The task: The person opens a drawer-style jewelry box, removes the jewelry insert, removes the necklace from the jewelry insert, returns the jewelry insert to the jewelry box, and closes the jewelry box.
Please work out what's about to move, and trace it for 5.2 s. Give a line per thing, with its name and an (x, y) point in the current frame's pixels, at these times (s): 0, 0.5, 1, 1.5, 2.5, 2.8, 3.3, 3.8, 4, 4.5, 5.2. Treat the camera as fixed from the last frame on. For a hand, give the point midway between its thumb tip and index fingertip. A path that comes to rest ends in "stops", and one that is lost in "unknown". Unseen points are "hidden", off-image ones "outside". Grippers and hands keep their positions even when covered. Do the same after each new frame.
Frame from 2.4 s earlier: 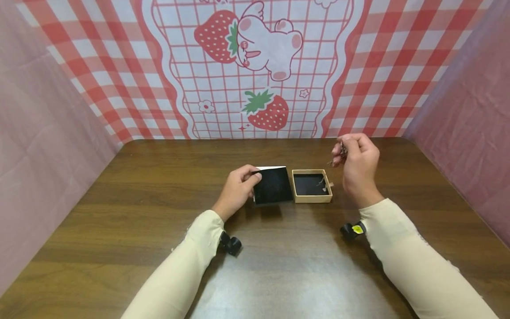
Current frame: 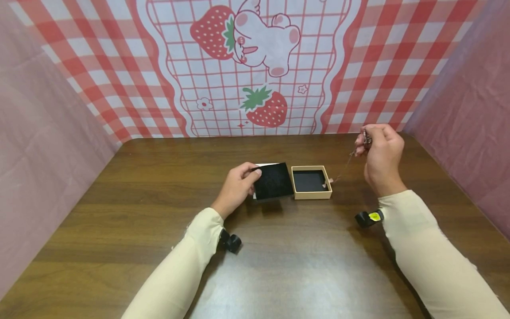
silver chain necklace: (359, 147) (358, 151) (351, 160) (349, 169) (345, 176) (344, 177) (345, 178) (344, 179) (344, 179) hidden hidden
right hand: (368, 128) (364, 133) (355, 141) (353, 149) (350, 160) (349, 160) (350, 159) (348, 159) (346, 159) (337, 163) (328, 171)

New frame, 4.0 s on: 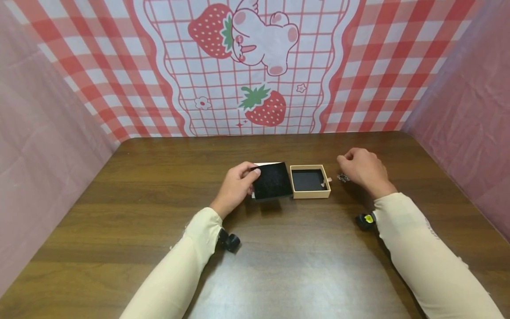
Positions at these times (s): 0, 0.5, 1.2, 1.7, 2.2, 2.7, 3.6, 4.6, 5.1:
black jewelry insert: (272, 180) (271, 180) (272, 181) (272, 180) (271, 180) (272, 180) (278, 178) (286, 178) (289, 181)
left hand: (265, 172) (265, 171) (265, 171) (265, 171) (266, 171) (265, 172) (272, 168) (279, 167) (283, 170)
right hand: (345, 158) (335, 163) (327, 170) (325, 173) (327, 175) stops

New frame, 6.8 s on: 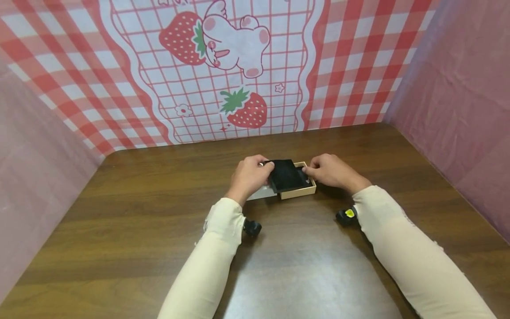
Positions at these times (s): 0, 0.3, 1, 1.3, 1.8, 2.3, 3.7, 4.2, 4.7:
black jewelry insert: (286, 175) (288, 175) (291, 176) (291, 177) (292, 178) stops
left hand: (277, 164) (278, 162) (282, 163) (281, 163) (283, 162) (281, 166) (283, 176) stops

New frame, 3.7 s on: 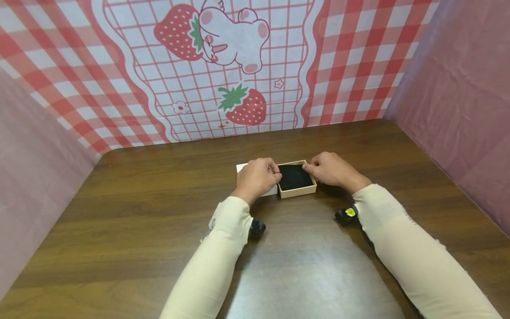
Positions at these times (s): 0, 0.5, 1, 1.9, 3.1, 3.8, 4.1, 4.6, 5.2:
white jewelry box sleeve: (268, 191) (268, 191) (268, 191) (268, 191) (268, 191) (268, 191) (268, 191) (255, 179) (256, 179)
left hand: (283, 175) (286, 177) (287, 175) (278, 162) (261, 165) (246, 162) stops

